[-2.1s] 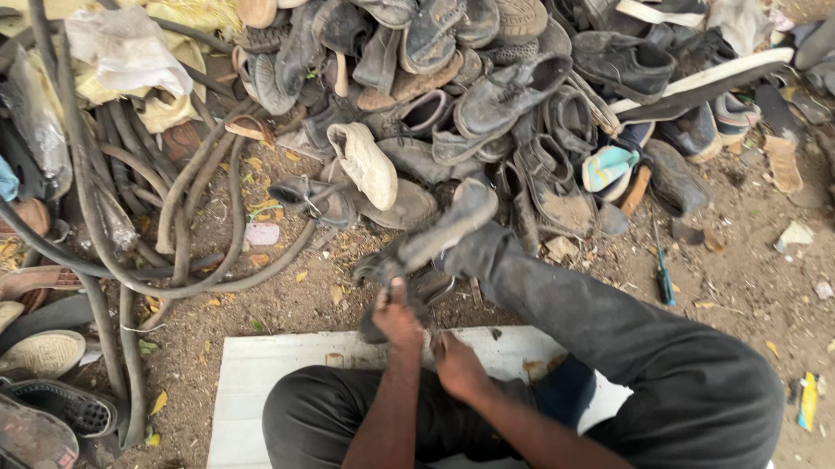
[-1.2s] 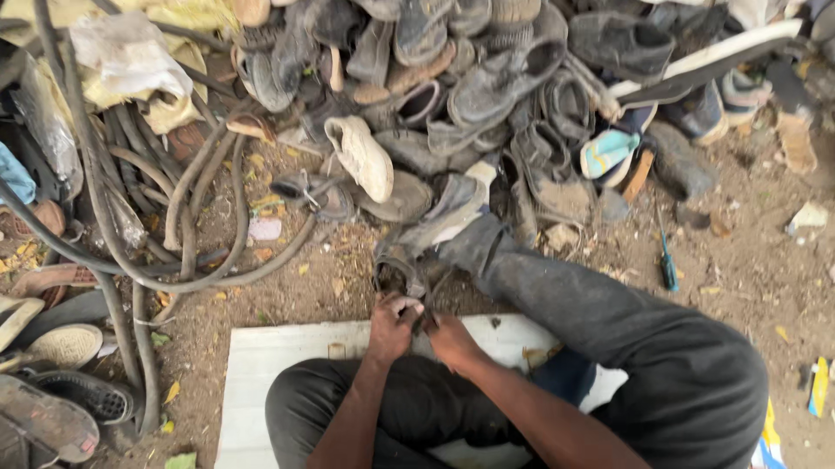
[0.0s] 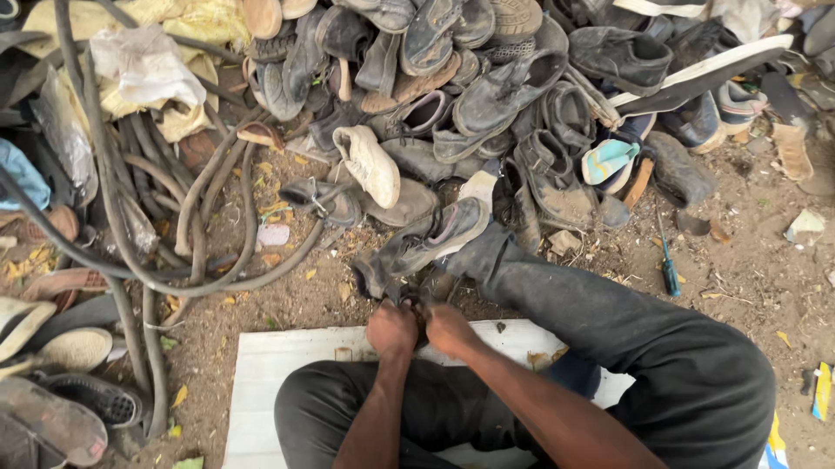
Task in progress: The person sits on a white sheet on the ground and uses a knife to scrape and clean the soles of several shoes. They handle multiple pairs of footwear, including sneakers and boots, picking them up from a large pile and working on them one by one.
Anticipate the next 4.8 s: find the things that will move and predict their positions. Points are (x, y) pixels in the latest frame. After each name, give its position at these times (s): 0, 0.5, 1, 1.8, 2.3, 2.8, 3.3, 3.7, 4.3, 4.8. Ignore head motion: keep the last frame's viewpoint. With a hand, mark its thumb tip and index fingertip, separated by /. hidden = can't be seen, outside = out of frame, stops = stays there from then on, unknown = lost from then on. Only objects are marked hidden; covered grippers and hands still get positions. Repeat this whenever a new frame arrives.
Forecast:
knife with orange-tipped handle: (423, 364) (416, 348) (416, 330) (419, 351) (426, 358) (434, 327) (426, 349) (435, 335) (448, 314) (453, 304)
worn black shoe: (398, 280) (383, 308) (379, 331) (381, 343) (275, 372) (386, 304) (376, 324) (492, 226) (410, 322) hidden
left hand: (407, 299)/(395, 311) (382, 303)/(378, 325) (377, 330)/(364, 326) (371, 364)/(366, 357) (279, 368)/(257, 359) (402, 308)/(381, 306) (372, 338)/(358, 331) (532, 259)/(520, 251) (399, 316)/(399, 319) (330, 310)/(310, 294)
right hand: (429, 319)/(420, 294) (417, 349)/(416, 339) (429, 353)/(420, 344) (439, 377)/(417, 341) (437, 382)/(438, 374) (445, 349)/(442, 342) (440, 372)/(433, 350) (430, 364)/(428, 344) (457, 339)/(452, 331) (458, 331)/(456, 316)

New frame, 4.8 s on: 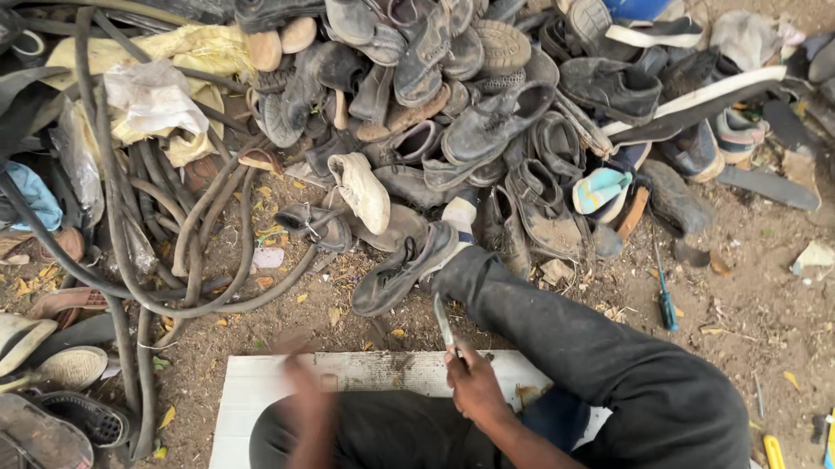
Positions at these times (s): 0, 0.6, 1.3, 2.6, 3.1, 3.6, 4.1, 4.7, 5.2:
knife with orange-tipped handle: (446, 331) (489, 295) (451, 327) (433, 338) (432, 348) (426, 361) (418, 373) (432, 383) (457, 375)
dark gray lace-up sneaker: (404, 268) (376, 285) (414, 305) (410, 309) (405, 313) (406, 312) (412, 314) (412, 316) (433, 319)
left hand: (318, 336)/(299, 318) (379, 342)/(381, 332) (413, 349)/(409, 332) (414, 352)/(415, 340) (417, 341)/(412, 333) (413, 340)/(410, 333) (412, 339)/(410, 337) (410, 361)/(411, 345) (448, 358)/(441, 358)
right hand: (450, 360)/(450, 343) (488, 324)/(482, 315) (463, 373)/(459, 346) (446, 360)/(446, 348) (436, 358)/(437, 350) (425, 360)/(419, 360) (421, 388)/(415, 395) (441, 410)/(437, 421) (449, 380)/(441, 381)

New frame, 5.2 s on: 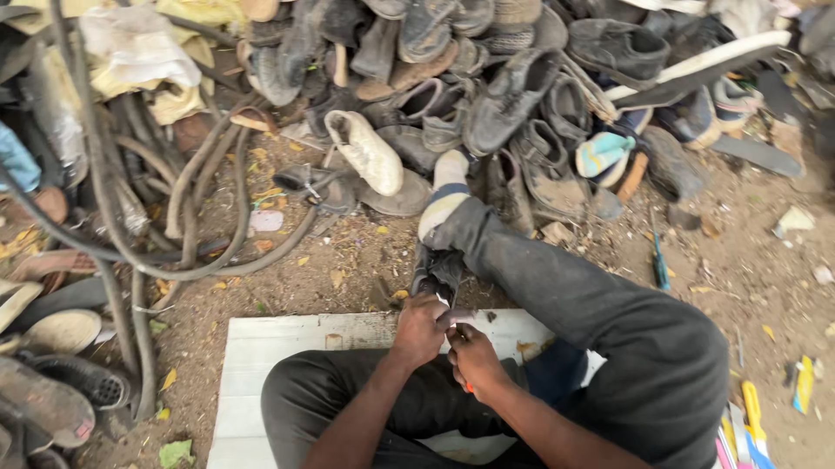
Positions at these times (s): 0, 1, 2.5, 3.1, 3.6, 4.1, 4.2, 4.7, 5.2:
knife with orange-tipped handle: (457, 336) (424, 353) (444, 306) (441, 330) (432, 306) (412, 327) (419, 333) (444, 292) (433, 301)
dark gray lace-up sneaker: (437, 280) (443, 291) (378, 270) (379, 277) (377, 283) (377, 278) (376, 276) (402, 281) (405, 292)
left hand: (448, 320)/(441, 320) (458, 302)/(453, 301) (432, 275)/(426, 280) (415, 253)/(410, 263) (403, 263)/(400, 265) (392, 261)/(393, 258) (417, 292)/(413, 273) (413, 271)/(406, 266) (422, 274)/(423, 274)
right hand: (448, 341)/(440, 342) (423, 368)/(420, 375) (443, 314)/(450, 316) (440, 336)/(445, 330) (431, 304)/(432, 301) (422, 348)/(422, 348) (423, 344)/(429, 347) (441, 300)/(447, 301) (432, 310)/(435, 315)

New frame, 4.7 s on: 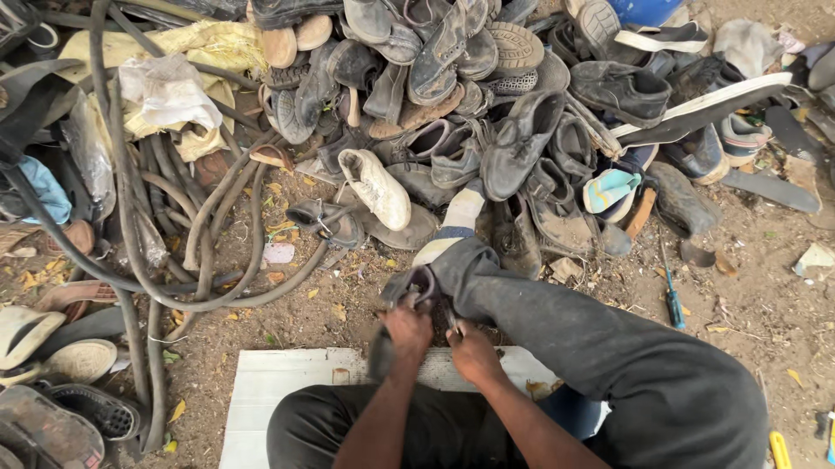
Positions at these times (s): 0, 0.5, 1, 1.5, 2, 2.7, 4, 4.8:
knife with orange-tipped handle: (453, 324) (441, 334) (445, 390) (445, 375) (456, 380) (457, 388) (418, 293) (414, 369)
dark gray lace-up sneaker: (411, 313) (413, 325) (416, 319) (423, 314) (429, 319) (436, 326) (419, 333) (394, 344)
left hand: (421, 303)/(415, 298) (430, 306)/(431, 306) (408, 298)/(411, 295) (446, 339)/(424, 348) (443, 332)/(429, 353) (430, 329)/(434, 328) (418, 309)/(402, 307) (376, 322)/(359, 317)
right hand: (450, 333)/(455, 333) (441, 343)/(443, 348) (444, 400)/(454, 407) (446, 380)/(449, 384) (454, 400)/(458, 411) (453, 409)/(455, 420) (426, 305)/(423, 300) (420, 383)/(426, 390)

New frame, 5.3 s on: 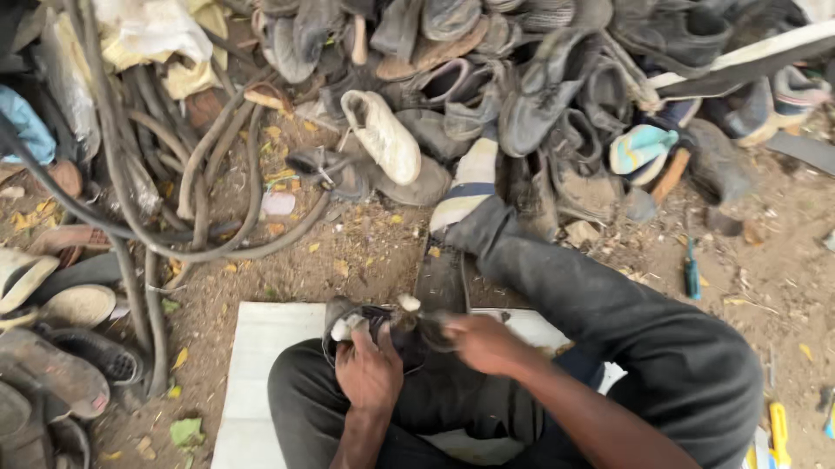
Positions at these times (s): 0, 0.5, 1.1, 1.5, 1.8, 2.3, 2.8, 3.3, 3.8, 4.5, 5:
knife with orange-tipped handle: (424, 313) (478, 325) (475, 325) outside (641, 254) (523, 278) (509, 290) (512, 278) (500, 275) (432, 230) (445, 317)
dark gray lace-up sneaker: (391, 328) (356, 362) (435, 295) (435, 295) (433, 283) hidden hidden hidden hidden hidden hidden
dusty brown shoe: (417, 182) (417, 182) (417, 182) (417, 182) (417, 182) (417, 182) (385, 170) (370, 134) (419, 286) (418, 288) (420, 280)
white sneaker: (382, 137) (382, 137) (382, 137) (382, 137) (382, 137) (382, 137) (383, 134) (405, 101) (389, 156) stops
left hand: (386, 324)/(367, 320) (367, 353)/(348, 356) (332, 353)/(316, 348) (394, 322)/(386, 313) (421, 299)/(421, 311) (209, 333)/(166, 324) (425, 215)/(428, 193) (313, 120)/(306, 100) (390, 250)/(388, 231) (400, 238)/(397, 235) (401, 234)/(397, 240)
right hand: (453, 343)/(450, 341) (500, 352)/(483, 322) (475, 383)/(474, 326) (587, 312)/(602, 281) (577, 288)/(586, 267) (522, 313)/(525, 301) (509, 328)/(517, 314) (506, 315)/(516, 303) (506, 309)/(513, 293) (435, 260)/(447, 230) (458, 320)/(461, 318)

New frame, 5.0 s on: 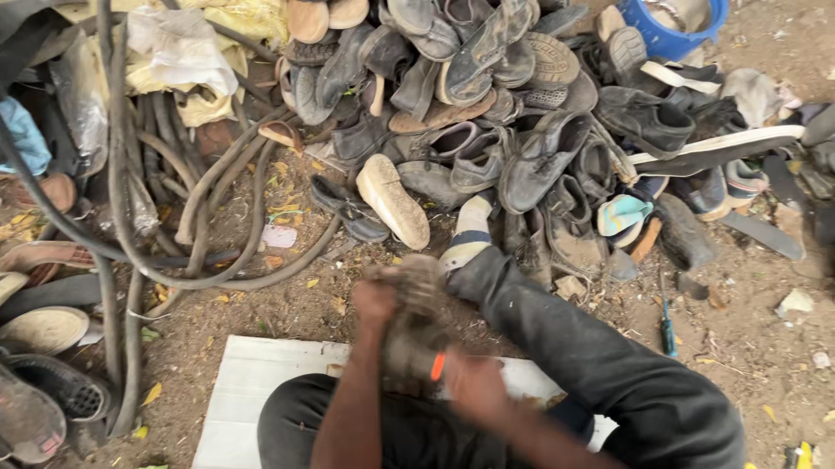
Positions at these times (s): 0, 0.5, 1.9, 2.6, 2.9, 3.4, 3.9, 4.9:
knife with orange-tipped handle: (437, 362) (478, 301) (479, 343) (479, 343) (479, 343) (479, 343) (479, 343) (474, 337)
dusty brown shoe: (415, 323) (402, 315) (381, 362) (385, 337) (370, 316) (393, 302) (382, 330) (325, 315)
left hand: (392, 276)/(387, 282) (354, 273)/(353, 283) (350, 272)/(334, 298) (369, 263)/(358, 271) (360, 289)/(367, 324) (381, 274)/(361, 295) (357, 277)/(327, 293) (266, 310)/(284, 310)
right hand: (448, 366)/(451, 364) (454, 360)/(460, 329) (427, 404)/(420, 370) (410, 390)/(421, 320) (413, 364)/(418, 345) (405, 360)/(410, 363) (419, 412)/(422, 401) (480, 359)/(494, 355)

